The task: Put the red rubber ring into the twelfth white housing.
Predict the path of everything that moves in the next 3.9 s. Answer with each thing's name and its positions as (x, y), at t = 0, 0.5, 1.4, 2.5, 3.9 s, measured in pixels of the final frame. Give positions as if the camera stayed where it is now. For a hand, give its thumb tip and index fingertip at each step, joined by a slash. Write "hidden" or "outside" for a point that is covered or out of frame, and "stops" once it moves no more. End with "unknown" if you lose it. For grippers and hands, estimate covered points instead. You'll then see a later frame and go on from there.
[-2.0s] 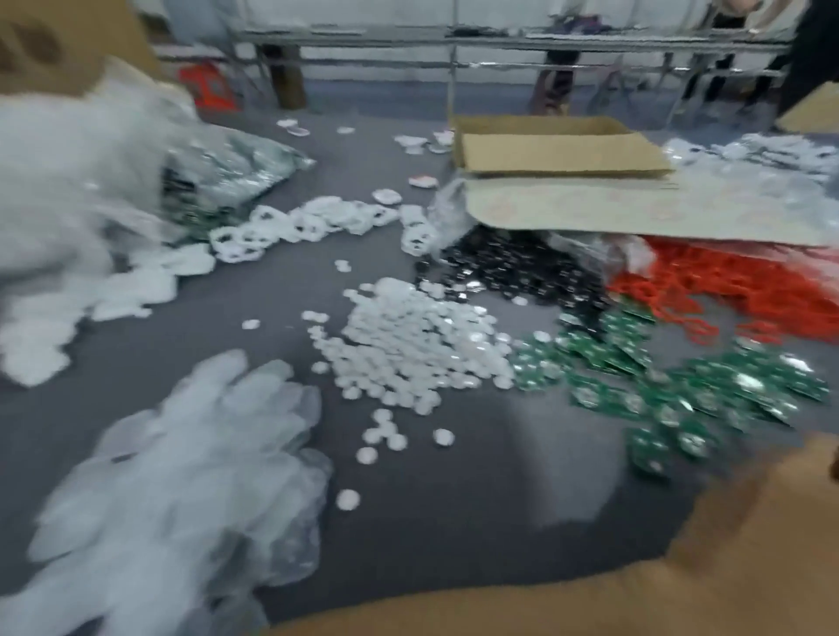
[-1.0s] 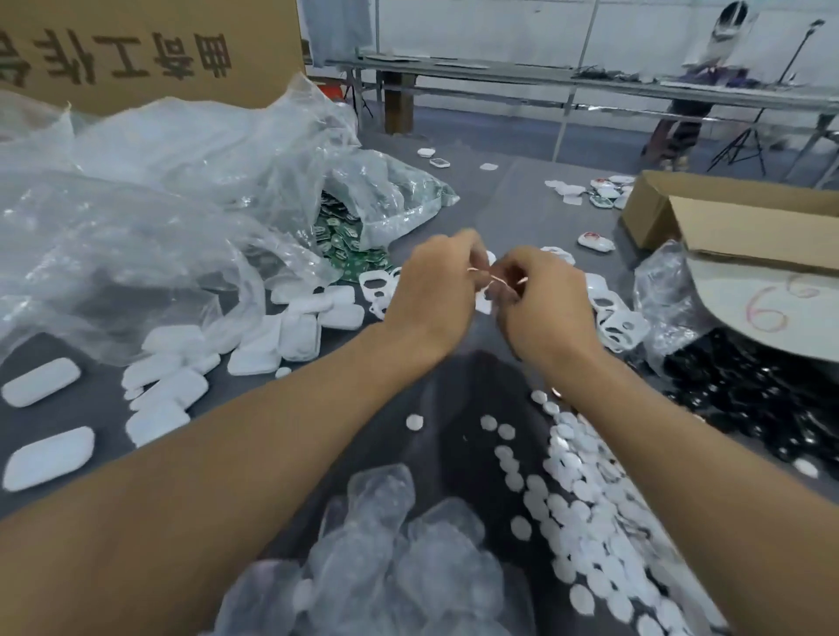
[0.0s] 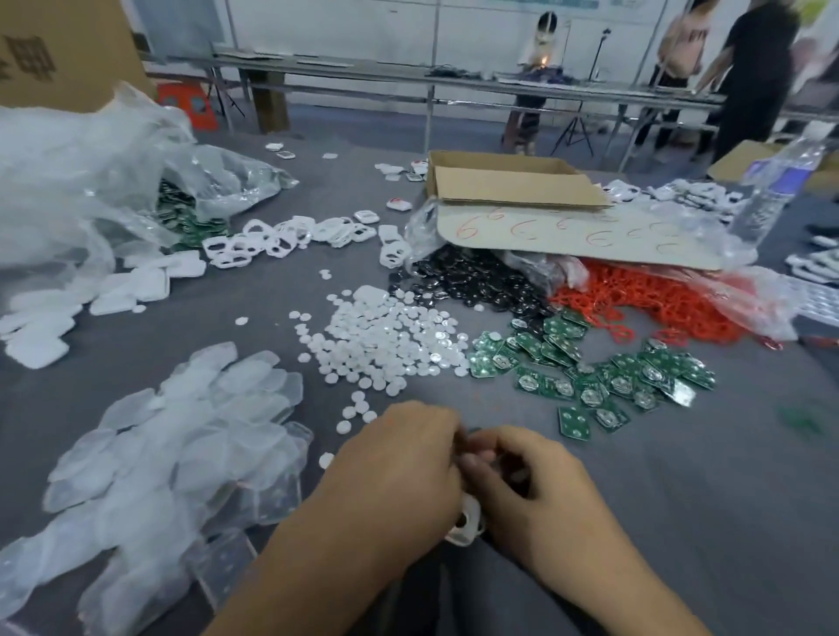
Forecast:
white plastic housing: (464, 521) (451, 521) (451, 521) (451, 521) (448, 507)
red rubber ring: hidden hidden (524, 323) (458, 446) (459, 445)
left hand: (465, 450)/(467, 440) (559, 317)/(571, 299) (515, 328)/(529, 321) (458, 448)/(455, 424) (455, 557)/(461, 412)
right hand: (460, 460)/(457, 452) (589, 315)/(595, 298) (535, 313)/(527, 316) (453, 456)/(452, 440) (463, 462)/(451, 441)

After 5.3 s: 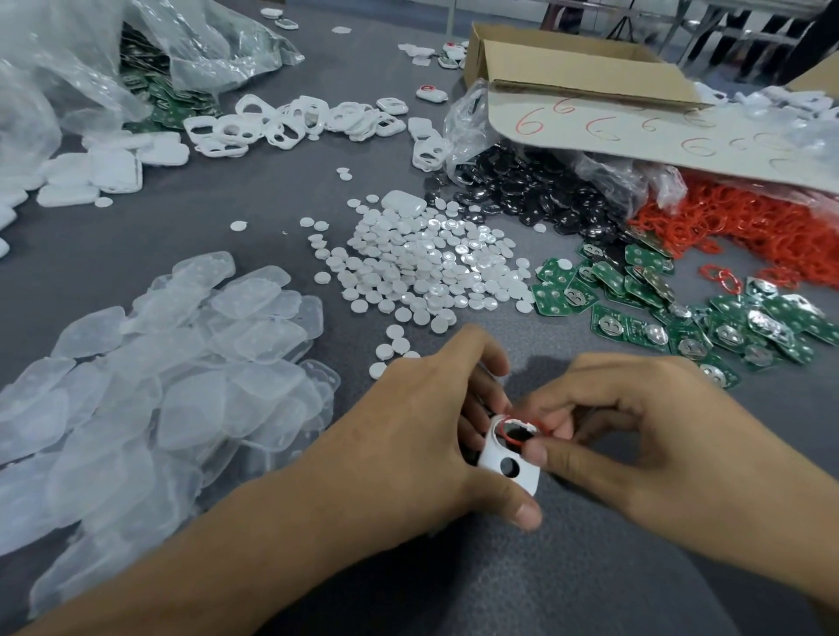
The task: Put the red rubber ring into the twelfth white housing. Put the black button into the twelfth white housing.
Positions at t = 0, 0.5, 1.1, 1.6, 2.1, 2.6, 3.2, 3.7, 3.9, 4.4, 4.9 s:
white plastic housing: (510, 455) (508, 455) (505, 448) (508, 421) (497, 429) (493, 434) (493, 434) (493, 434) (493, 434) (493, 434) (494, 424)
red rubber ring: (516, 431) (508, 434) (505, 430) (504, 405) (493, 412) stops
black oval button: hidden hidden hidden hidden hidden hidden (576, 269) (533, 328) (539, 331) (514, 347) (507, 370)
left hand: (556, 532)/(522, 378) (553, 538)/(525, 385) (555, 519)/(523, 391) (571, 477)/(544, 383) (521, 457)/(498, 392) (535, 200)/(547, 177) (594, 305)/(591, 237) (526, 347)/(516, 236) (540, 355)/(513, 236) (543, 362)/(530, 334) (528, 461)/(505, 328)
right hand: (528, 455)/(517, 438) (510, 459)/(511, 445) (507, 457)/(515, 420) (640, 400)/(632, 377) (552, 256)/(531, 228) (546, 211)/(529, 213) (596, 304)/(570, 263) (542, 352)/(530, 309) (556, 355)/(530, 313) (540, 349)/(497, 319) (512, 384)/(497, 364)

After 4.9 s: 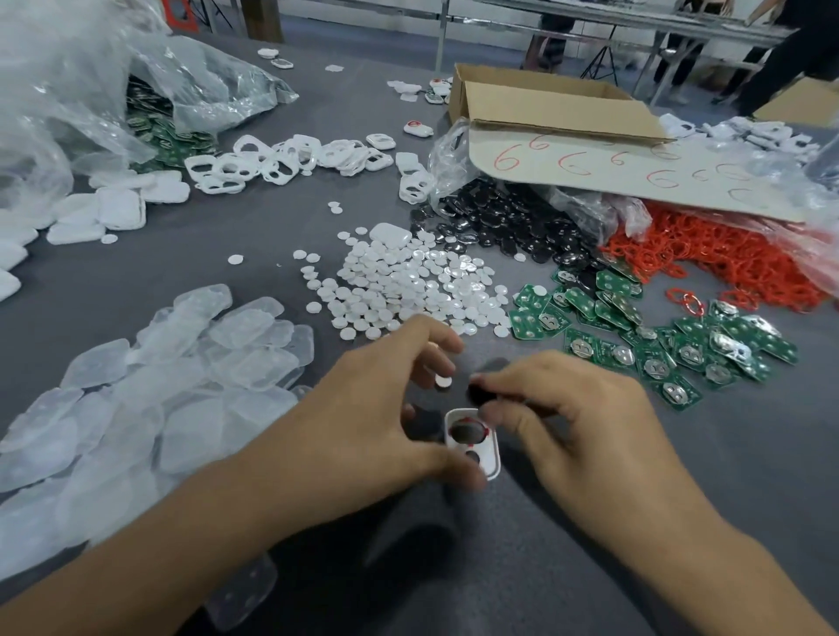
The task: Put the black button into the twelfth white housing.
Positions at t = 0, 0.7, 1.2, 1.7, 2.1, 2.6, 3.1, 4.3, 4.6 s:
white plastic housing: (472, 443) (474, 450) (474, 447) (442, 440) (451, 433) stops
red rubber ring: (468, 430) (469, 432) (470, 433) (438, 429) (447, 421) hidden hidden hidden hidden
black oval button: (481, 393) (465, 432) (470, 433) (437, 427) (446, 420) (445, 419) (449, 420) hidden hidden
left hand: (498, 477)/(477, 356) (485, 504)/(484, 383) (495, 499)/(481, 396) (468, 485)/(428, 407) (478, 481)/(435, 401) (479, 481)/(434, 402) (476, 480)/(441, 403) (493, 426)/(496, 363) (520, 415)/(507, 366)
right hand: (486, 406)/(472, 388) (457, 450)/(471, 440) (488, 409)/(485, 405) (456, 381)/(455, 384) (467, 438)/(466, 444) (452, 441)/(453, 436) (454, 439)/(447, 418) (528, 406)/(529, 375) (517, 399)/(513, 343)

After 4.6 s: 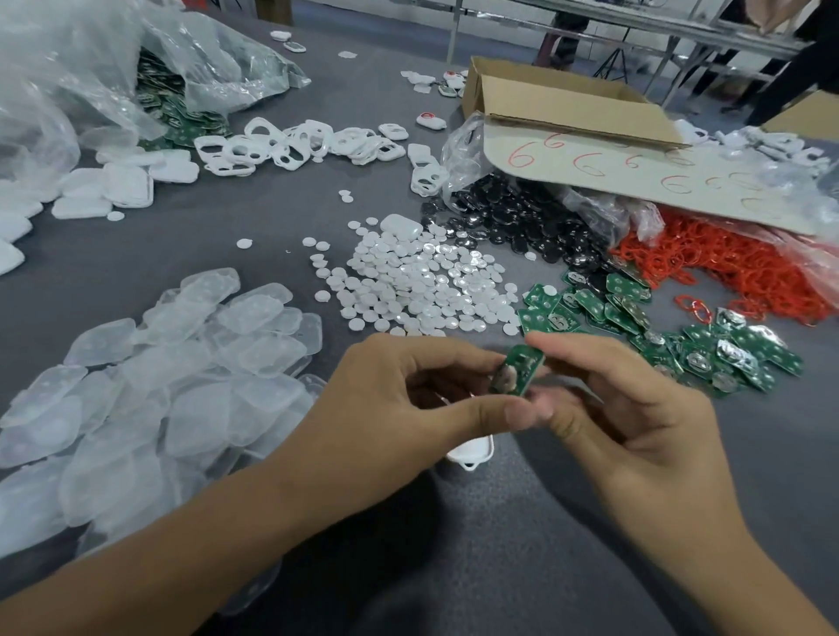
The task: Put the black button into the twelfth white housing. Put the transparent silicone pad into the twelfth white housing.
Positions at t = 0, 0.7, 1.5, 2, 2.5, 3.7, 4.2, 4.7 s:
white plastic housing: (471, 450) (471, 450) (471, 450) (471, 450) (471, 450) (471, 450) (471, 450) (463, 434)
green circuit board: (516, 372) (538, 379) (529, 382) stops
transparent silicone pad: hidden hidden hidden hidden (484, 342) (489, 374) (481, 381) (463, 423)
left hand: (535, 414)/(523, 364) (414, 344)/(410, 302) (245, 387)/(241, 358) (251, 296)/(252, 294) (465, 346)/(471, 324) (491, 365)/(482, 319) (476, 375)/(476, 329) (476, 472)/(503, 345)
right hand: (530, 398)/(530, 341) (534, 387)/(526, 356) (204, 423)/(233, 382) (191, 394)/(206, 384) (493, 355)/(484, 335) (480, 384)/(486, 354) (497, 377)/(499, 382) (471, 414)/(484, 413)

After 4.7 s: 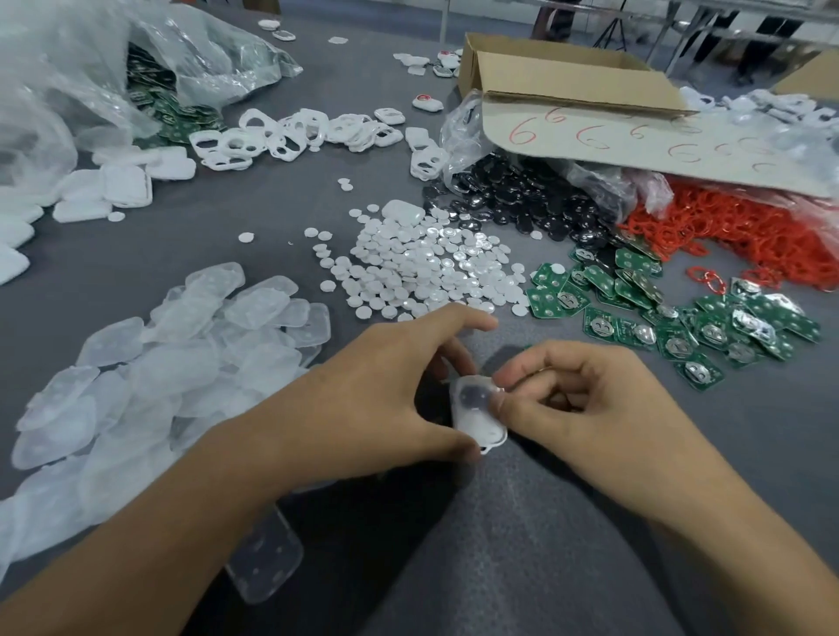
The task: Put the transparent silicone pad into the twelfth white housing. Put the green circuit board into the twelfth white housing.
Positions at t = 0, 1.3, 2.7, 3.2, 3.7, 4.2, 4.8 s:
green circuit board: (542, 361) (542, 361) hidden (539, 360) (487, 398) (487, 404) (484, 409)
left hand: (493, 453)/(514, 324) (484, 413)/(477, 404) (503, 454)/(489, 390) (509, 456)/(500, 370) (504, 457)/(486, 361) stops
right hand: (485, 396)/(498, 395) (481, 429)/(479, 414) (531, 370)/(515, 362) (545, 358)/(547, 340) (495, 386)/(482, 367) (496, 391)/(483, 375) (493, 408)/(483, 402)

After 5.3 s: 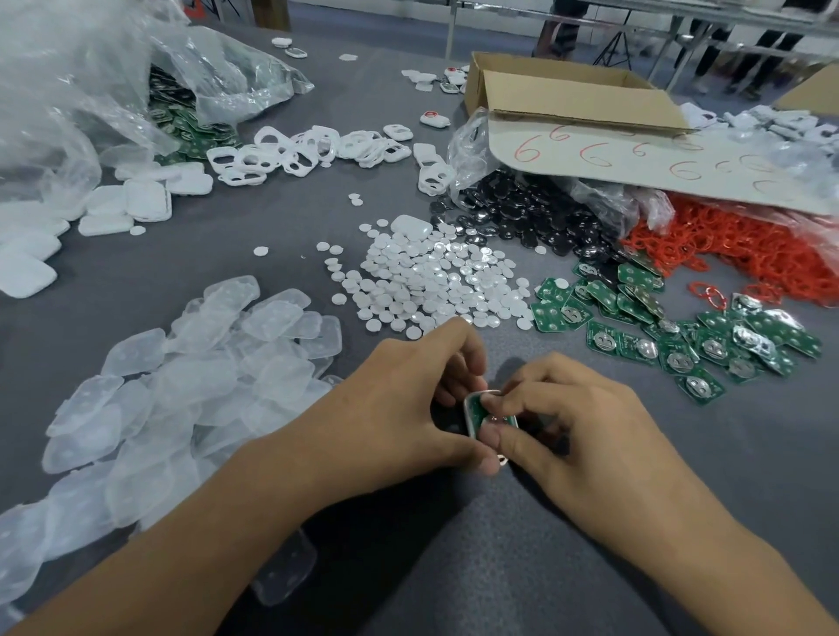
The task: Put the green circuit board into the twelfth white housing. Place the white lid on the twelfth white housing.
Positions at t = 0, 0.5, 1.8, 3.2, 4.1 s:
white plastic lid: hidden hidden (171, 192) (498, 318) (525, 349)
left hand: (508, 468)/(487, 377) (503, 459)/(491, 377) (152, 193)/(149, 176) (492, 335)/(499, 299) (544, 392)/(524, 340)
right hand: (482, 440)/(487, 431) (487, 439)/(481, 417) (177, 210)/(164, 182) (488, 354)/(472, 286) (539, 397)/(539, 333)

